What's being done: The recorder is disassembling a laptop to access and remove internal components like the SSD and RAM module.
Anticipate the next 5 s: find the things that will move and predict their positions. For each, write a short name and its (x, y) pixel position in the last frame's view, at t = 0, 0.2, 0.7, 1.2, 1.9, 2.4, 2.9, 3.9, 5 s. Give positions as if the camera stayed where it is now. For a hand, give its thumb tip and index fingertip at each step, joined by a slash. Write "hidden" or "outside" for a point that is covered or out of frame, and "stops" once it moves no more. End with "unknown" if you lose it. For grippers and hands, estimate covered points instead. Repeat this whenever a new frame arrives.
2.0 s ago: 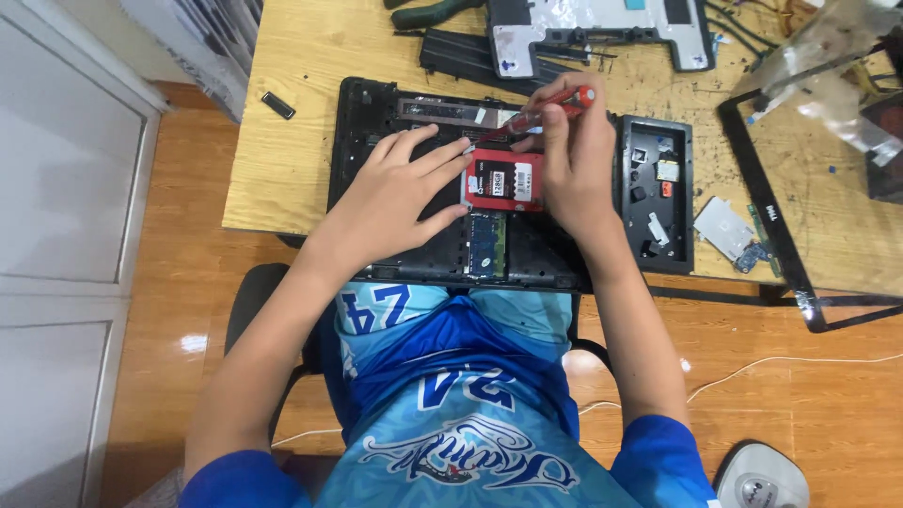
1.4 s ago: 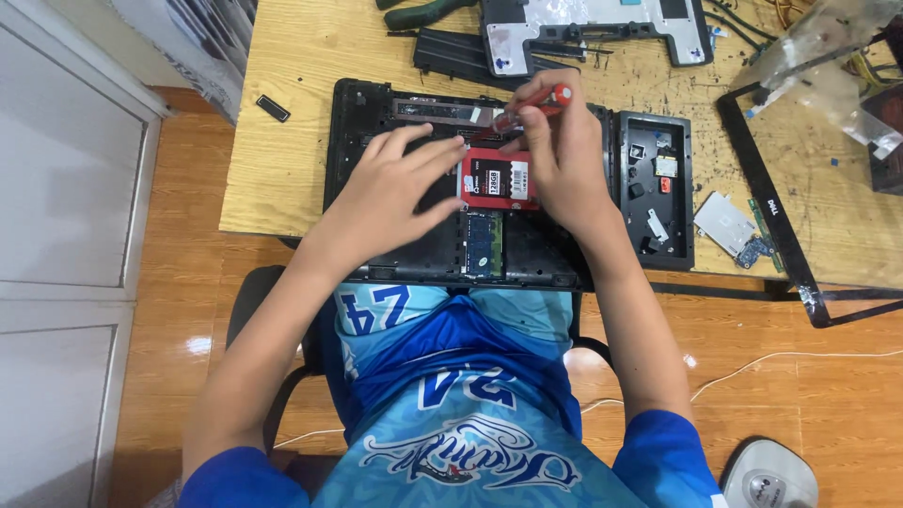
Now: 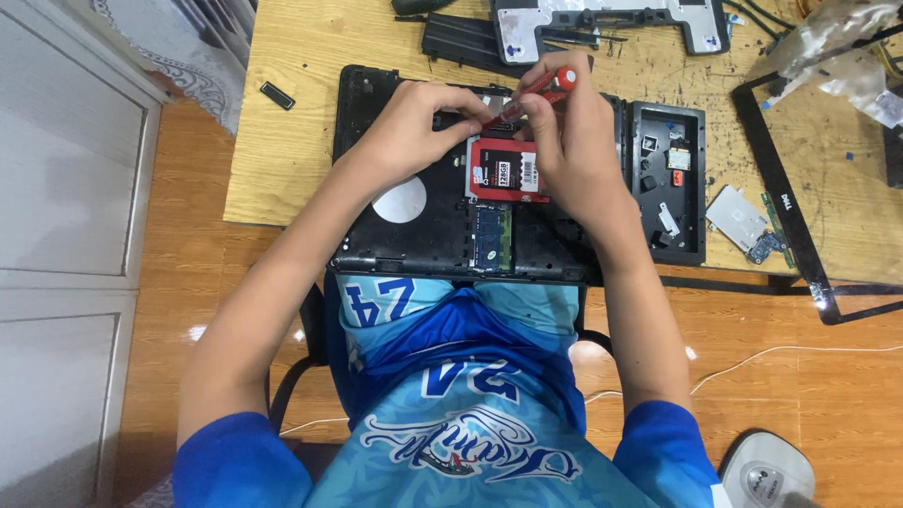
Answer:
red-handled screwdriver: (526, 99) (521, 89) (506, 79) (492, 88) (517, 78) (520, 77) (501, 75) (514, 66) (517, 88)
left hand: (480, 127)/(490, 112) (486, 124)/(498, 108) (487, 129)/(478, 115) (478, 130)/(483, 107) (468, 164)/(462, 138) (461, 166)/(462, 146) (472, 129)/(477, 110) (458, 166)/(460, 143) (472, 147)/(469, 126)
right hand: (523, 91)/(535, 74) (516, 81)/(533, 47) (503, 63)/(512, 46) (465, 87)/(490, 65) (491, 63)/(507, 40) (507, 72)/(503, 44) (496, 71)/(490, 35) (486, 65)/(491, 26) (510, 62)/(529, 71)

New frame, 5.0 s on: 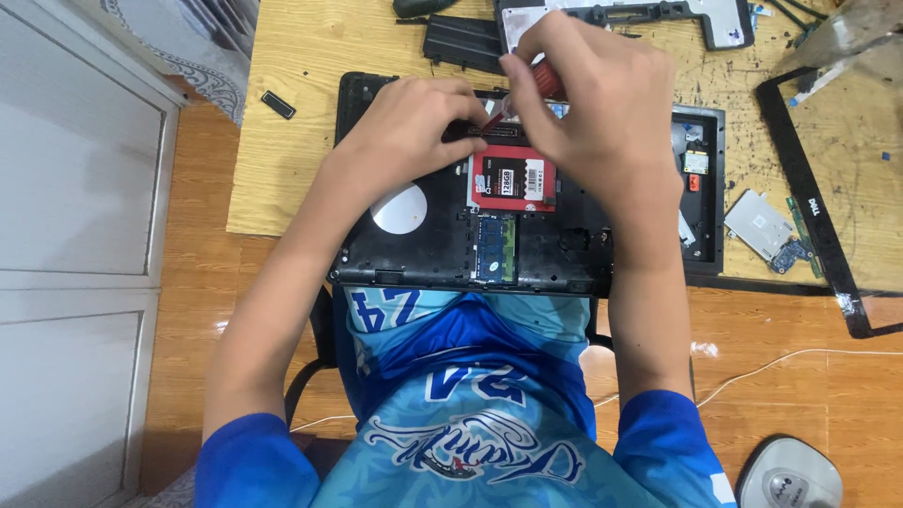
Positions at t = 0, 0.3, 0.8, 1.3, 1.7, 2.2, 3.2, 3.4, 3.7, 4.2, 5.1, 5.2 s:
red-handled screwdriver: (525, 89) (678, 108) (742, 95) (526, 126) (524, 167) (525, 171) (526, 174) (527, 166) (513, 172) (510, 172) (517, 159) (506, 166)
left hand: (481, 146)/(478, 123) (583, 145)/(574, 122) (584, 150)/(595, 108) (445, 210)/(456, 182) (445, 215)/(468, 184) (448, 215)/(470, 187) (459, 209)/(475, 182) (489, 209)/(506, 177) (490, 208)/(501, 184) (486, 210)/(488, 188) (486, 213)/(490, 194) (481, 212)/(484, 194)
right hand: (518, 61)/(537, 72) (698, 80)/(694, 82) (826, 65)/(858, 66) (536, 96)/(547, 95) (524, 140)/(539, 137) (522, 148)/(540, 138) (525, 153)/(541, 146) (526, 151)/(543, 139) (497, 173)/(514, 146) (468, 167)/(499, 129) (492, 166)/(527, 142) (491, 151)/(518, 129)

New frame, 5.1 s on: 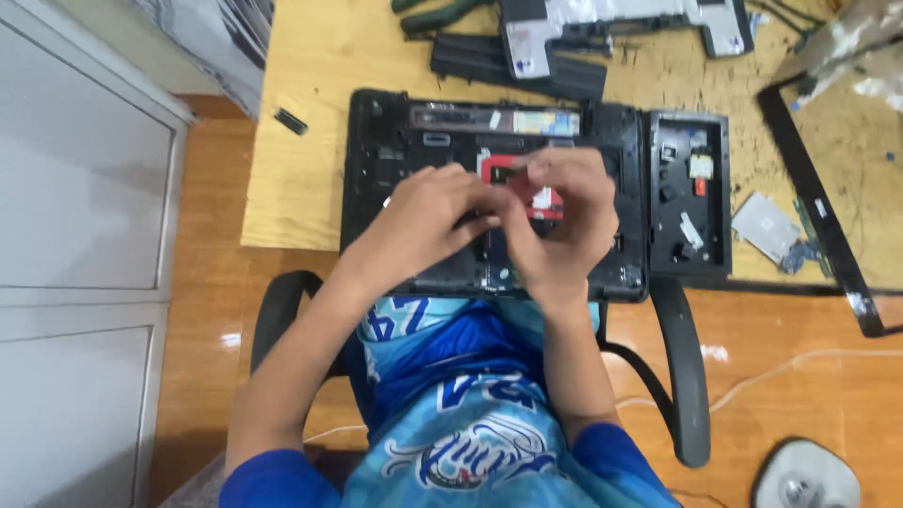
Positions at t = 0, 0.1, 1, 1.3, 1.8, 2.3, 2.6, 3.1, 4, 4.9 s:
red-handled screwdriver: (522, 183) (512, 191) (513, 203) (510, 207) (511, 204) (526, 191) (519, 201) (520, 197) (580, 234) (625, 227)
left hand: (491, 234)/(496, 216) (487, 233)/(490, 216) (489, 233)/(498, 212) (487, 234)/(496, 213) (488, 233)/(486, 216) (462, 239)/(478, 224) (463, 234)/(482, 225) (473, 238)/(481, 223) (517, 219)/(520, 202) (474, 234)/(478, 205)
right hand: (498, 190)/(532, 168) (496, 176)/(523, 156) (513, 192)/(518, 170) (509, 193)/(511, 166) (512, 191)/(516, 158) (522, 183)/(539, 149) (518, 189)/(535, 160) (516, 193)/(535, 159) (577, 231)/(612, 232) (647, 220)/(694, 227)

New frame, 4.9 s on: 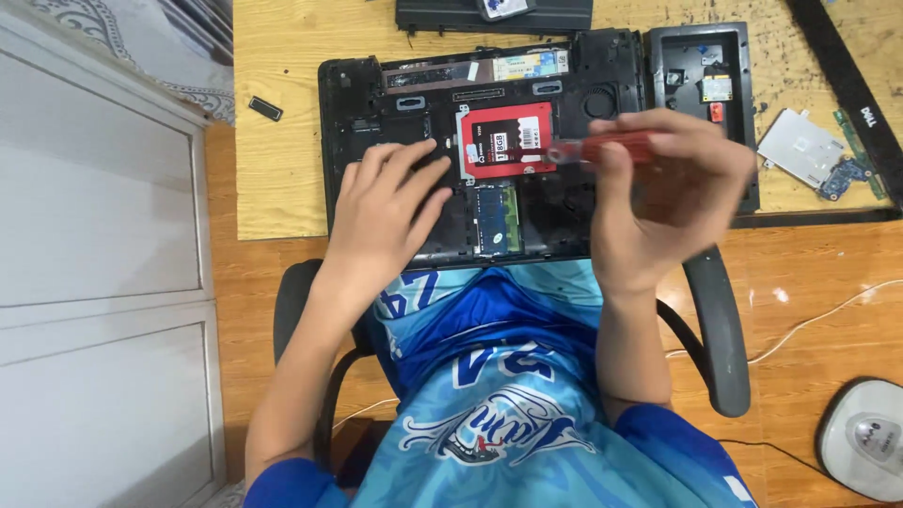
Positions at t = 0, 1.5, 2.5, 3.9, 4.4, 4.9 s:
red-handled screwdriver: (590, 150) (538, 207) (561, 214) (593, 197) (615, 178) (600, 137)
silver metal drive bracket: (460, 144) (445, 143) (456, 13) hidden hidden hidden
left hand: (444, 190)/(443, 158) (441, 194)/(456, 160) (464, 107)/(474, 39) (462, 203)/(452, 158) (461, 203)/(439, 144) (461, 204)/(440, 145)
right hand: (615, 137)/(668, 134) (569, 209)/(608, 219) (596, 215)/(635, 225) (613, 214)/(645, 217) (647, 189)/(669, 186) (595, 122)/(612, 104)

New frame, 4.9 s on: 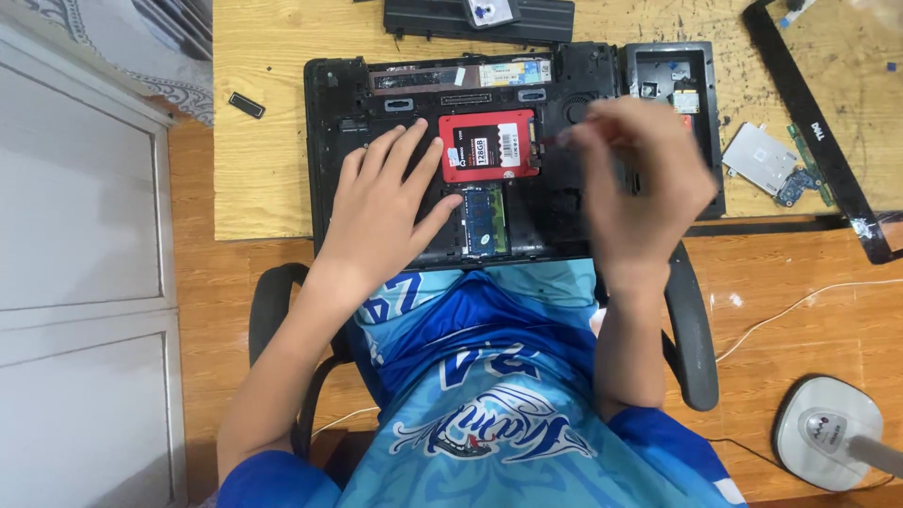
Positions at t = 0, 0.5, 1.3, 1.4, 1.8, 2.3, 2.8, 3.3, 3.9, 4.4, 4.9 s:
red-handled screwdriver: (593, 138) (620, 136) (626, 141) (625, 141) (561, 206) (533, 209) (579, 238) (569, 210) (601, 200) (596, 205) (615, 208)
red 128GB SSD: (488, 145) (488, 139) (463, 7) (460, 34) stops
left hand: (455, 202)/(435, 144) (466, 195)/(448, 133) (440, 113)/(444, 31) (447, 152)/(448, 85) (460, 245)/(451, 206) (467, 261)/(464, 207) (466, 263)/(464, 208) (465, 261)/(464, 212) (469, 282)/(461, 219) (473, 283)/(465, 220) (484, 264)/(478, 189)
right hand: (588, 124)/(604, 107) (671, 113)/(680, 117) (682, 128)/(701, 125) (678, 132)/(704, 124) (596, 202)/(621, 182) (554, 211)/(575, 200) (579, 199)/(547, 234) (566, 162)/(537, 213) (609, 156)/(582, 211) (586, 162)/(573, 219) (634, 160)/(606, 216)

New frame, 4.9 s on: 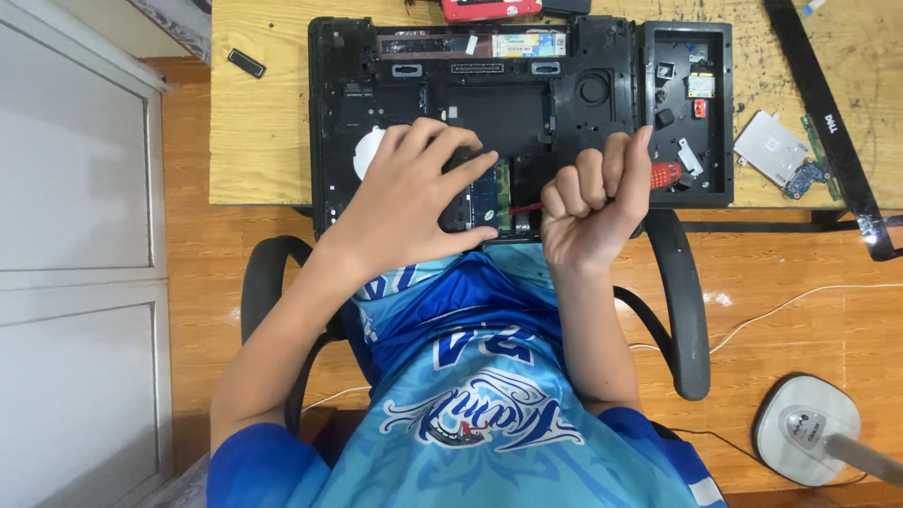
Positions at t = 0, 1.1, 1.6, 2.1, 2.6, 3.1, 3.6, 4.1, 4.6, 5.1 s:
red-handled screwdriver: (628, 183) (631, 183) (623, 184) (612, 184) (602, 177) (582, 191) (587, 196) (609, 198) (617, 179) (612, 179)
blue RAM module: (484, 195) (502, 152) outside (498, 13) (498, 13) (498, 13) (498, 13) (498, 13) hidden hidden
left hand: (489, 236)/(488, 157) (501, 160)/(519, 114) outside unknown
right hand: (652, 132)/(618, 191) (678, 136)/(632, 187) (668, 130)/(627, 184) (665, 133)/(622, 185) (630, 126)/(589, 171) (593, 137)/(564, 170) (594, 147)/(567, 180) (629, 145)/(595, 190) (619, 129)/(595, 184) (610, 132)/(590, 186)

